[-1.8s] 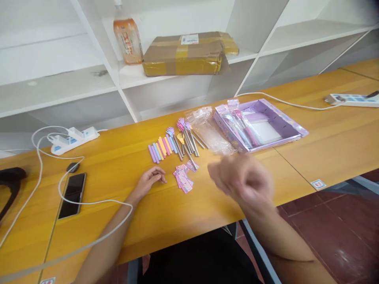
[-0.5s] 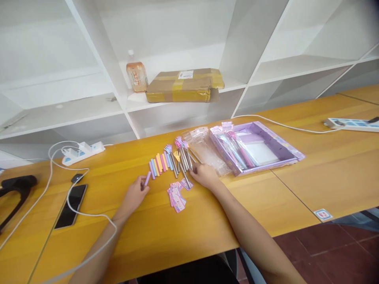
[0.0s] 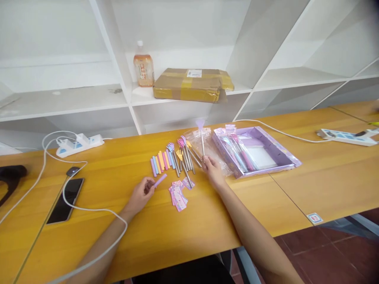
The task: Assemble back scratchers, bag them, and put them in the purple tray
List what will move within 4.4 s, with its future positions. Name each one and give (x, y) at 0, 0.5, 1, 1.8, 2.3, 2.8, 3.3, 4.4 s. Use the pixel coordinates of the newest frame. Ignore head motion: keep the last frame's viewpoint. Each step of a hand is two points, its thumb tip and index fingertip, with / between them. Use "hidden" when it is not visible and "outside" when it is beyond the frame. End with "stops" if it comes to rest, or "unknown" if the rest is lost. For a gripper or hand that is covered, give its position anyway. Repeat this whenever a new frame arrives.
purple handle grip: (159, 181) (164, 186) (169, 190) (171, 192) (171, 195) stops
telescopic metal rod with purple claw: (203, 142) (201, 174) (202, 176) (201, 177) (200, 178) (197, 177) (191, 179) (186, 181)
left hand: (155, 187)/(155, 184) (160, 191)/(164, 187) (165, 196)/(168, 192) (166, 198)/(170, 194) (168, 199)/(170, 197) stops
right hand: (204, 156)/(200, 161) (193, 169)/(186, 175) (187, 177)/(183, 181) (185, 179)/(182, 184) (184, 181)/(179, 186) (197, 171)/(184, 172) (207, 162)/(193, 170) (198, 171)/(184, 182)

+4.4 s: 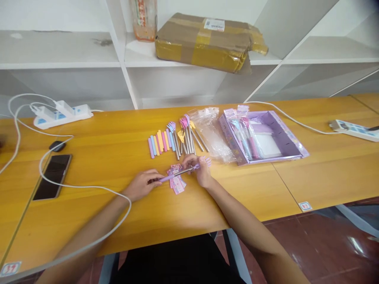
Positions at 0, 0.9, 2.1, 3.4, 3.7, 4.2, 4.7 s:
purple handle grip: (166, 178) (166, 180) (151, 186) (102, 197) (104, 199) (127, 202) (157, 205)
telescopic metal rod with purple claw: (191, 169) (189, 173) (180, 181) (183, 187) (184, 189) (180, 195) (175, 203)
left hand: (162, 182)/(166, 180) (162, 183)/(167, 181) (153, 191)/(150, 191) (99, 194)/(99, 199) (104, 197)/(104, 201) (125, 200)/(124, 203) (155, 204)/(154, 207)
right hand: (201, 156)/(184, 166) (197, 163)/(181, 175) (190, 182)/(184, 176) (251, 179)/(251, 180) (254, 182)/(250, 180) (226, 191)/(220, 191) (188, 205)/(183, 205)

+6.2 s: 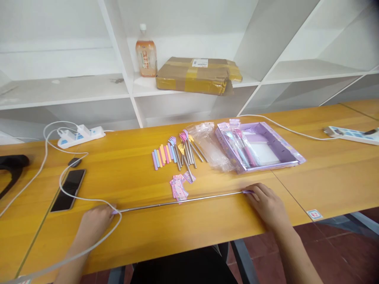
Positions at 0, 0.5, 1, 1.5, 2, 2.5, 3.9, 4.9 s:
purple handle grip: (113, 213) (112, 215) (150, 220) (162, 220) (163, 218) (161, 221) (119, 222) (160, 215)
telescopic metal rod with purple claw: (185, 201) (187, 204) (184, 209) (178, 216) (179, 214) (183, 218) (193, 209) (176, 211)
left hand: (112, 209)/(111, 216) (112, 211)/(112, 218) (149, 219)/(150, 221) (164, 216)/(162, 220) (162, 217)/(162, 219) (162, 220)/(160, 223) (120, 219)/(119, 223) (161, 214)/(160, 216)
right hand: (247, 192)/(246, 191) (253, 196)/(247, 193) (210, 205)/(204, 203) (186, 214)/(185, 214) (187, 212)/(187, 214) (196, 214)/(196, 218) (254, 197)/(251, 196) (183, 208)/(182, 209)

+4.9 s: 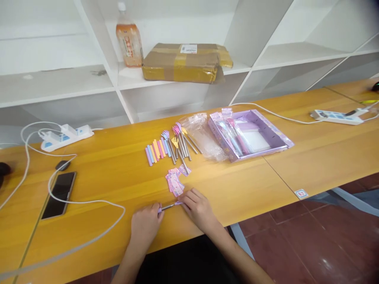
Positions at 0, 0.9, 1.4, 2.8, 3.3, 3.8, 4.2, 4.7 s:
purple handle grip: (158, 211) (147, 178) (147, 176) (162, 188) (164, 187) (164, 186) (156, 182) (150, 182)
telescopic metal rod with purple claw: (173, 205) (158, 160) (155, 160) (146, 180) (148, 179) (148, 178) (134, 173) (126, 168)
clear plastic sleeve bag: hidden (204, 135) (197, 117) (105, 154) (114, 157) (112, 155) (106, 157) (110, 158)
left hand: (159, 210)/(157, 212) (152, 177)/(154, 175) (149, 176)/(149, 172) (128, 172)/(133, 172) (136, 174)/(141, 173) (138, 176)/(139, 171) (127, 172)/(129, 171) (135, 175)/(136, 174)
right hand: (180, 202)/(178, 203) (208, 140)/(210, 139) (205, 134)/(203, 133) (154, 187)/(153, 191) (155, 185)/(153, 188) (153, 187)/(154, 188) (157, 190)/(153, 177) (157, 193)/(153, 184)

